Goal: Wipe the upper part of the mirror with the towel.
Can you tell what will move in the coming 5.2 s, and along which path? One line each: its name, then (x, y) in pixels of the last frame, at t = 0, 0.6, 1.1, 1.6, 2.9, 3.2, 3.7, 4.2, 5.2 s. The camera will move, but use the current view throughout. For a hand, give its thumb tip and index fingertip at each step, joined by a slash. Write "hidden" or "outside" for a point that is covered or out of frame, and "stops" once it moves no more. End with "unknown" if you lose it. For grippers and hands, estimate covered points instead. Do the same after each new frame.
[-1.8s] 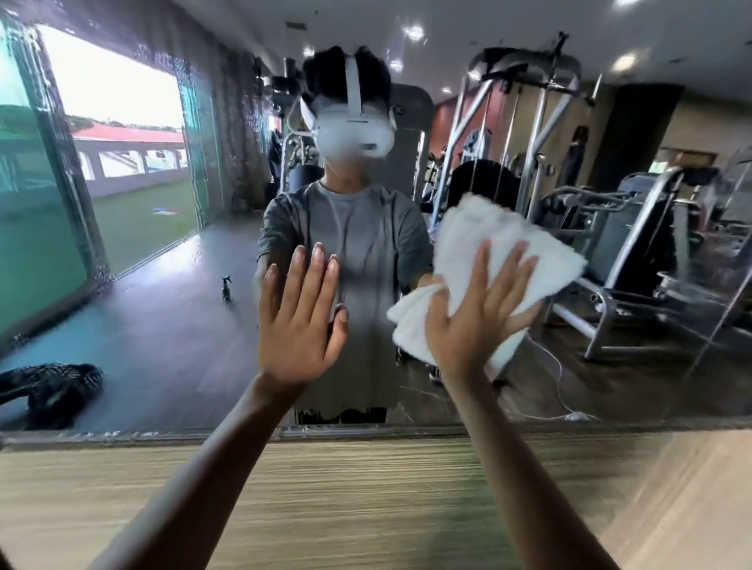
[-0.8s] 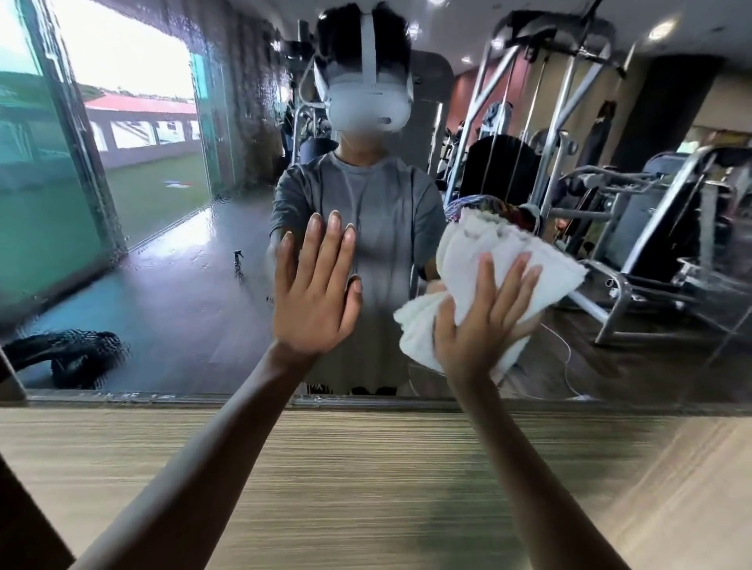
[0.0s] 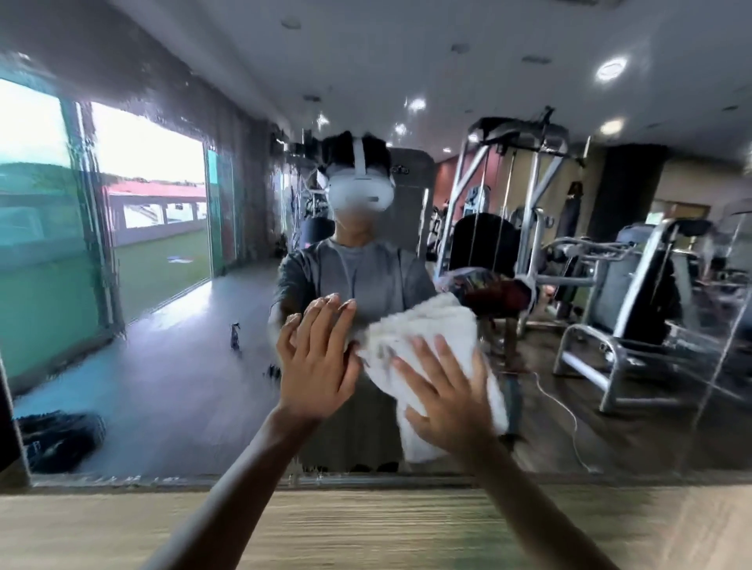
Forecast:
white towel: (435, 370) (481, 257) (462, 168) (536, 125) outside outside outside outside outside
left hand: (350, 341)/(344, 298) (341, 163)/(327, 120) (339, 165)/(328, 104) (360, 85)/(353, 18) outside outside outside (259, 20)/outside (229, 71)/outside
right hand: (407, 392)/(400, 346) (455, 284)/(438, 227) (431, 193)/(417, 127) (513, 148)/(503, 78) outside outside outside outside outside

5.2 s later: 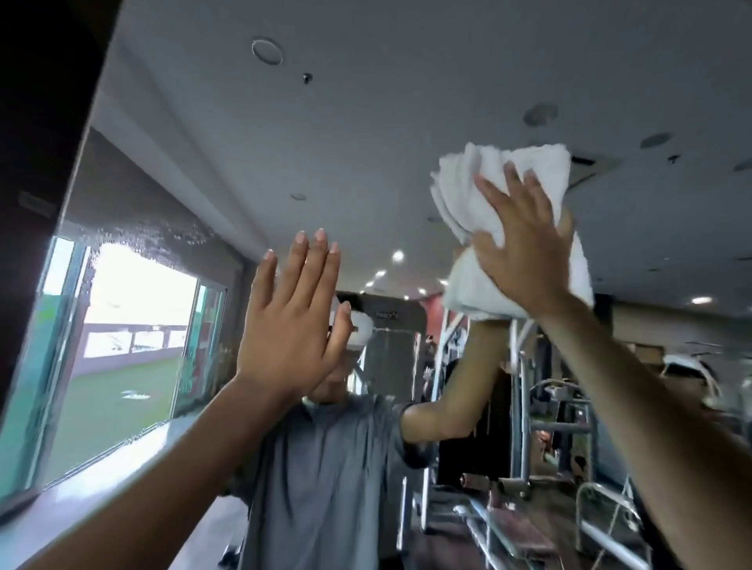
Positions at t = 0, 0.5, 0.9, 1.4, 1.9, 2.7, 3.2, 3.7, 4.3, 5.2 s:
white towel: (511, 229) (513, 318) (501, 441) (477, 541) outside outside outside outside outside (479, 434)
left hand: (341, 304)/(326, 247) (321, 396)/(311, 335) (324, 400)/(310, 338) (318, 450)/(311, 388) (305, 516)/(298, 450) outside/(275, 548) outside/(274, 549) outside/(276, 549) outside/(276, 549) (276, 502)/(266, 439)
right hand: (479, 230)/(482, 176) (481, 334)/(472, 271) (478, 469)/(443, 409) (441, 569)/(434, 490) outside outside outside outside outside/(370, 528) (432, 439)/(451, 371)

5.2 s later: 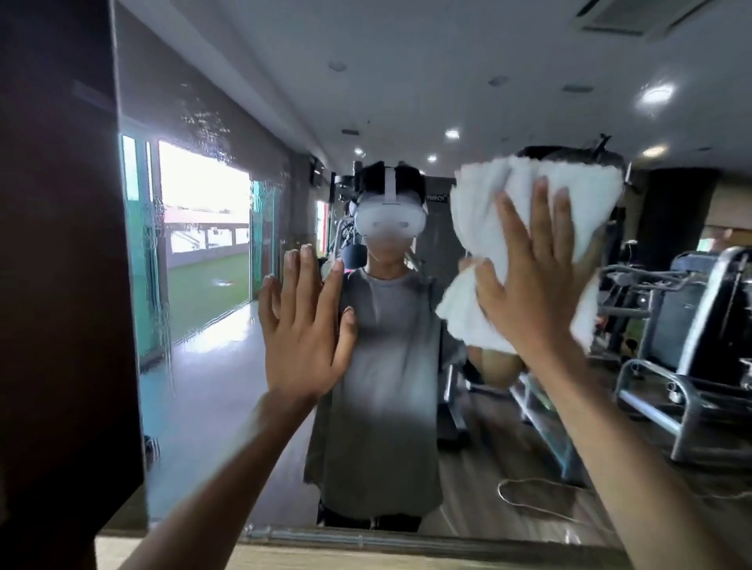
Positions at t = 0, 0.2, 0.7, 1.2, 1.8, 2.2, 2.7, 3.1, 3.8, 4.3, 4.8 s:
white towel: (529, 249) (446, 233) (496, 146) (548, 66) outside outside outside outside outside (303, 66) (301, 53)
left hand: (343, 304)/(330, 255) (342, 304)/(329, 257) (346, 172)/(336, 122) (345, 166)/(343, 106) (356, 65)/(344, 34) (346, 23)/outside (345, 21)/outside (343, 20)/outside (249, 78)/(220, 5) (206, 105)/(175, 46) (204, 154)/(187, 99)
right hand: (480, 255)/(505, 191) (401, 249)/(414, 179) (444, 152)/(463, 82) (498, 59)/outside outside (525, 0)/outside (498, 19)/outside outside outside (289, 110)/(239, 64) (264, 85)/(231, 12)

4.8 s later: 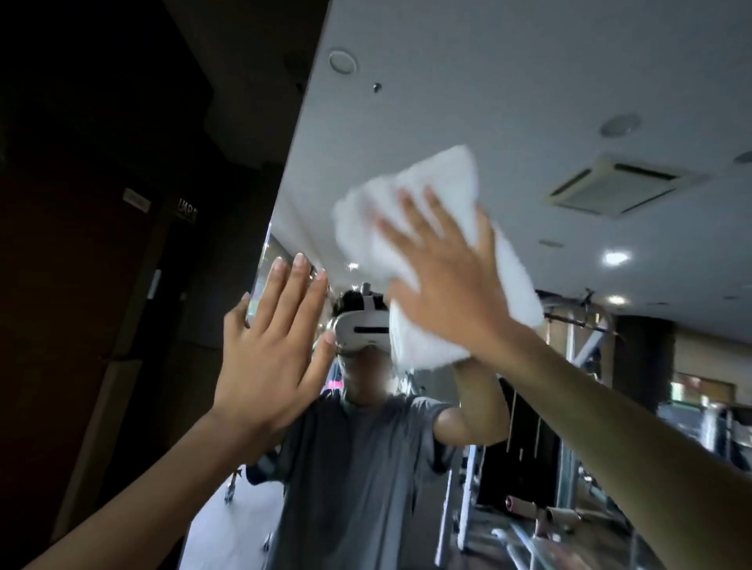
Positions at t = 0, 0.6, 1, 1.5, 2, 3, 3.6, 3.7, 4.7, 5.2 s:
white towel: (435, 256) (407, 364) (490, 294) (491, 340) (536, 447) outside outside outside outside outside
left hand: (326, 330)/(316, 275) (309, 375)/(306, 318) (296, 418)/(296, 358) (275, 475)/(278, 410) (277, 477)/(276, 413) (267, 511)/(268, 443) (258, 540)/(265, 473) (260, 542)/(265, 474) (254, 541)/(265, 476) (256, 547)/(264, 479)
right hand: (393, 275)/(378, 217) (368, 392)/(344, 326) (440, 302)/(448, 241) (449, 362)/(435, 303) (495, 462)/(495, 396) outside outside outside outside outside/(298, 567)

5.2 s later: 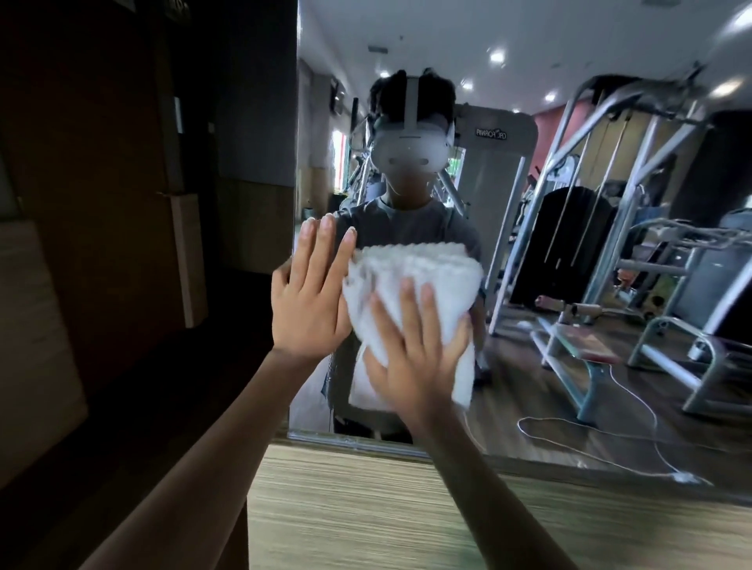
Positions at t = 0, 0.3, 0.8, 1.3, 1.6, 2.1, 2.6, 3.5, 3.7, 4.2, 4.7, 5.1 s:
white towel: (414, 320) (515, 304) (512, 266) (496, 169) outside outside outside outside outside outside outside outside
left hand: (347, 276)/(345, 226) (347, 276)/(344, 224) (344, 261)/(346, 217) (361, 126)/(358, 66) (362, 123)/(354, 56) (362, 56)/outside outside outside outside outside outside outside
right hand: (377, 332)/(383, 288) (471, 314)/(491, 263) (478, 284)/(466, 227) (461, 201)/(437, 131) outside outside (518, 2)/outside outside outside outside outside outside

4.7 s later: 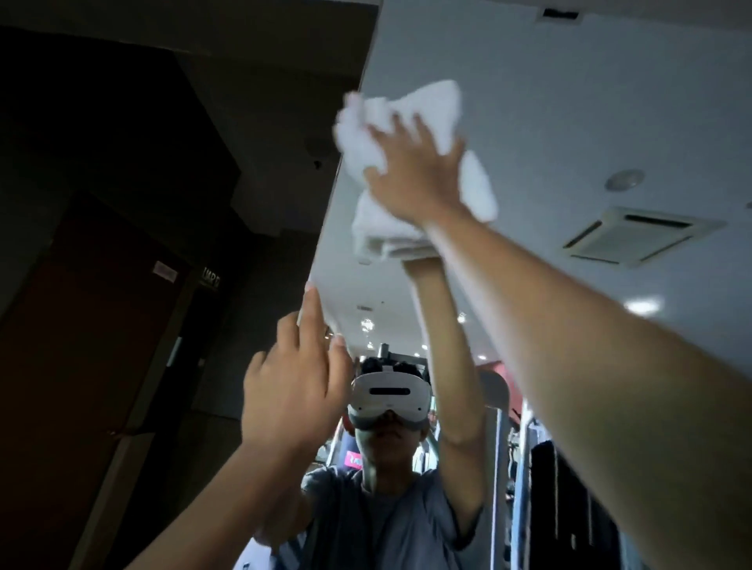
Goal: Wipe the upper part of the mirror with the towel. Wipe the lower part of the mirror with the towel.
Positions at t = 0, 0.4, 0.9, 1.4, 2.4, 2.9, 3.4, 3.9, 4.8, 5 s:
white towel: (411, 174) (417, 206) (439, 307) (411, 458) (334, 454) (346, 505) (384, 482) outside outside outside
left hand: (335, 336)/(309, 283) (327, 355)/(304, 295) (300, 474)/(283, 409) (278, 534)/(255, 483) outside outside outside outside outside outside
right hand: (373, 166)/(366, 123) (377, 209)/(358, 172) (423, 342)/(370, 316) (393, 510)/(329, 477) (286, 515)/(258, 434) (296, 564)/(274, 470) (331, 520)/(318, 433) outside outside outside

